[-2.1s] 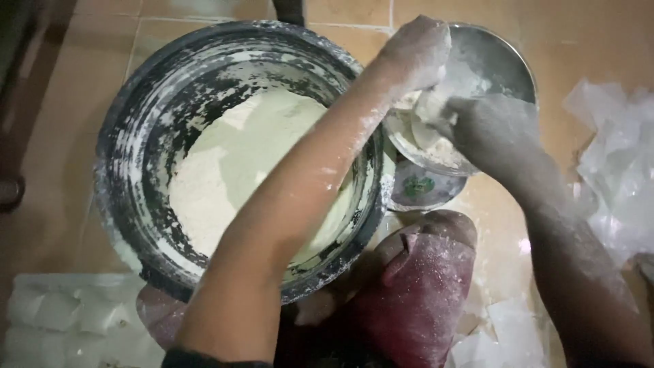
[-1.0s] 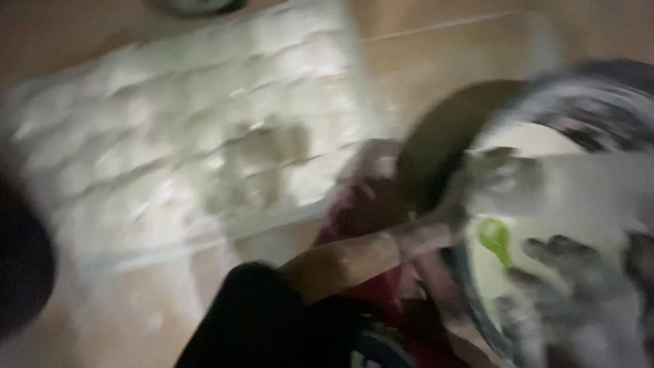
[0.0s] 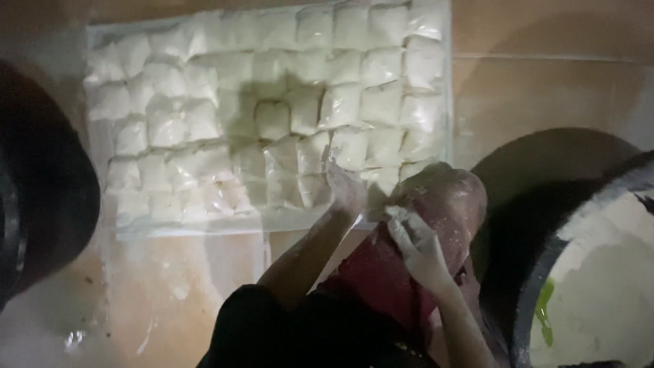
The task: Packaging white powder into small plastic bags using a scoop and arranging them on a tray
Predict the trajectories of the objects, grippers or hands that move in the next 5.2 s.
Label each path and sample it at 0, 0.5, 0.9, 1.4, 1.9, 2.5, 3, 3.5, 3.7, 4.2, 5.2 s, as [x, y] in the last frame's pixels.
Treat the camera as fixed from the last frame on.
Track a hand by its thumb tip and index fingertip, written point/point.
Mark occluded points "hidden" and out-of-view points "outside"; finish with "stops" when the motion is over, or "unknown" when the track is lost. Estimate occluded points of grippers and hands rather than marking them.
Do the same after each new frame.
green plastic scoop: [545, 307] [545, 307] [545, 307] [545, 307] [545, 307] [545, 307] [545, 307] [545, 307] [545, 307] [545, 307] [484, 312]
small clear plastic bag: hidden hidden hidden outside outside outside outside outside outside outside [608, 351]
left hand: [324, 162]/[338, 156] [445, 220]/[444, 228] outside outside outside outside outside outside outside outside [601, 340]/[603, 329]
right hand: [394, 222]/[386, 212] outside/[477, 364] outside outside outside outside outside outside outside outside [527, 364]/[531, 359]

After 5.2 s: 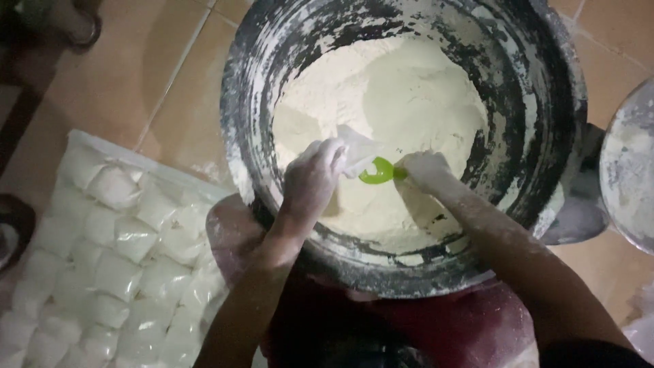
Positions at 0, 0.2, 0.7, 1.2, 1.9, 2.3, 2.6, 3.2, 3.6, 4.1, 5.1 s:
green plastic scoop: [382, 172] [384, 175] [420, 106] [388, 167] [390, 167] [405, 162] [415, 158] [382, 196] [399, 180] [399, 175] [400, 167]
small clear plastic bag: [357, 151] [356, 152] [353, 155] [347, 146] [365, 167] [364, 167] [364, 167] [362, 173] [363, 175] [366, 174] [373, 171]
left hand: [346, 153]/[339, 146] [346, 152]/[336, 144] [347, 151]/[338, 148] [346, 146]/[338, 139] [374, 177]/[371, 177] [361, 164]/[360, 170] [353, 165]/[353, 168] [358, 166]/[357, 171] [360, 167]/[360, 170] [354, 162]/[357, 177] [370, 153]/[366, 160]
right hand: [402, 181]/[402, 173] [407, 183]/[405, 175] [437, 122]/[439, 125] [401, 175]/[398, 175] [417, 195]/[413, 196] [373, 167]/[375, 171] [468, 159]/[472, 169] [412, 205]/[413, 206] [435, 202]/[436, 194] [365, 176]/[359, 177] [411, 179]/[411, 179]

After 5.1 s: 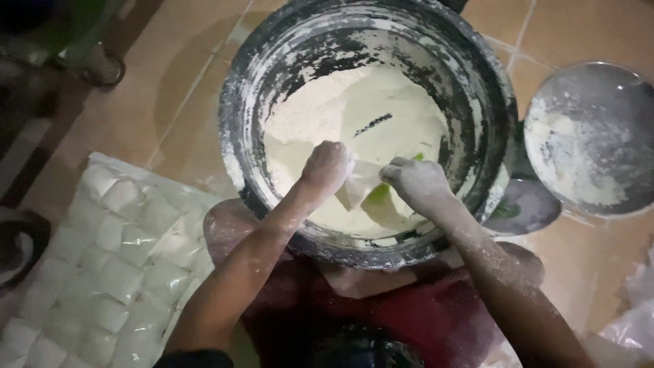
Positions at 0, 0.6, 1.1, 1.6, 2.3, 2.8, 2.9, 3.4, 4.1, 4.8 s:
green plastic scoop: [386, 187] [386, 187] [386, 187] [386, 187] [386, 187] [386, 187] [386, 187] [385, 191] [382, 209] outside
small clear plastic bag: [360, 182] [433, 161] [648, 138] [619, 153] [606, 149] [613, 147] [604, 147] stops
left hand: [352, 162]/[350, 168] [445, 137]/[439, 143] outside outside outside outside/[638, 108] [639, 90]/[607, 97] [354, 142]/[352, 133] [354, 145]/[355, 134] [570, 102]/[590, 78]
right hand: [390, 180]/[390, 181] [496, 165]/[489, 160] outside outside outside outside outside [409, 178]/[405, 178] [388, 204]/[388, 200] outside

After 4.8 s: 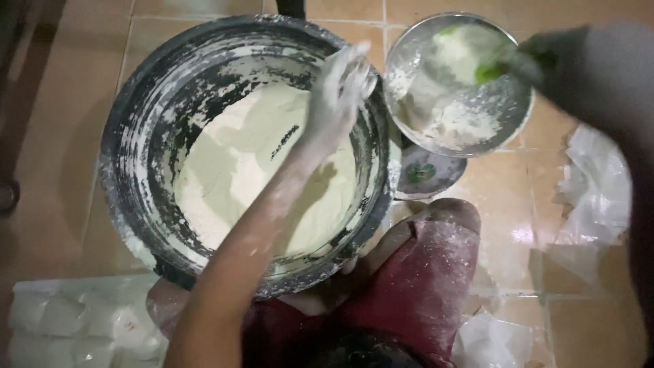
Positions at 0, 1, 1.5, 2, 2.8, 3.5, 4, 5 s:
green plastic scoop: [476, 61] [368, 141] [310, 185] stops
small clear plastic bag: [434, 94] [434, 94] [432, 101] [437, 67] [223, 178] outside [188, 345] hidden
left hand: [364, 75]/[368, 50] outside [447, 66]/[452, 50] [431, 36]/[425, 45] [172, 265]/[170, 247] outside outside [493, 298]/[504, 284]
right hand: [507, 66]/[525, 65] [397, 145]/[437, 154] [431, 109]/[451, 94] [470, 71]/[487, 78] [237, 247]/[205, 227] outside outside/[128, 357] [522, 323]/[532, 322]

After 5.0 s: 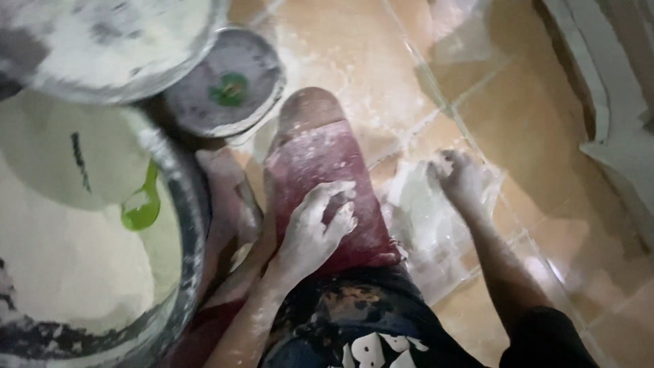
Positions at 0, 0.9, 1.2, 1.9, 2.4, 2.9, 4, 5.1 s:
green plastic scoop: [143, 201] [143, 201] [143, 201] [143, 201] [143, 201] [127, 202] [119, 235] [120, 199]
small clear plastic bag: [424, 194] [397, 172] [149, 254] outside [9, 268] outside [49, 276] [74, 253]
left hand: [350, 212]/[353, 190] [365, 202]/[354, 168] [39, 308]/[60, 283] outside outside outside [14, 277]/[22, 268] [5, 279]/[37, 288]
right hand: [431, 164]/[441, 156] [400, 145]/[414, 155] [169, 177]/[183, 170] outside [70, 218]/[54, 203] [126, 173]/[127, 171] [114, 228]/[122, 218] [63, 254]/[84, 249]

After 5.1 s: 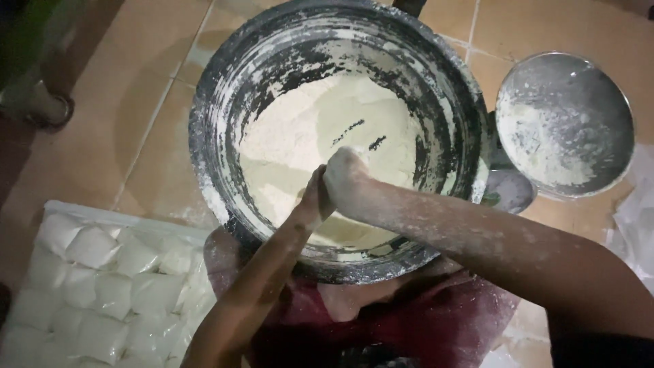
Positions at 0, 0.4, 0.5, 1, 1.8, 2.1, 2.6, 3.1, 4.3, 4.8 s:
green plastic scoop: [395, 185] [403, 181] [388, 185] [363, 214] [379, 199] [386, 193] [379, 207] [379, 207] [377, 208] [364, 212]
small clear plastic bag: [350, 181] [352, 181] [348, 180] [348, 184] [352, 187] [353, 188] [344, 185] [530, 110] [562, 135] [562, 135]
left hand: [336, 162]/[333, 180] [339, 177]/[341, 182] [332, 168]/[335, 179] [340, 171]/[342, 173] [326, 164]/[340, 170] [341, 177]/[341, 183] [373, 167]/[369, 164] outside [344, 144]/[348, 134] [304, 174]/[302, 163]
right hand: [352, 178]/[357, 186] [427, 169]/[431, 173] [399, 177]/[407, 182] [398, 217]/[400, 216] [346, 183]/[350, 185] [397, 185]/[404, 183] [401, 197]/[400, 203] outside [410, 194]/[408, 188] [381, 189]/[377, 187]

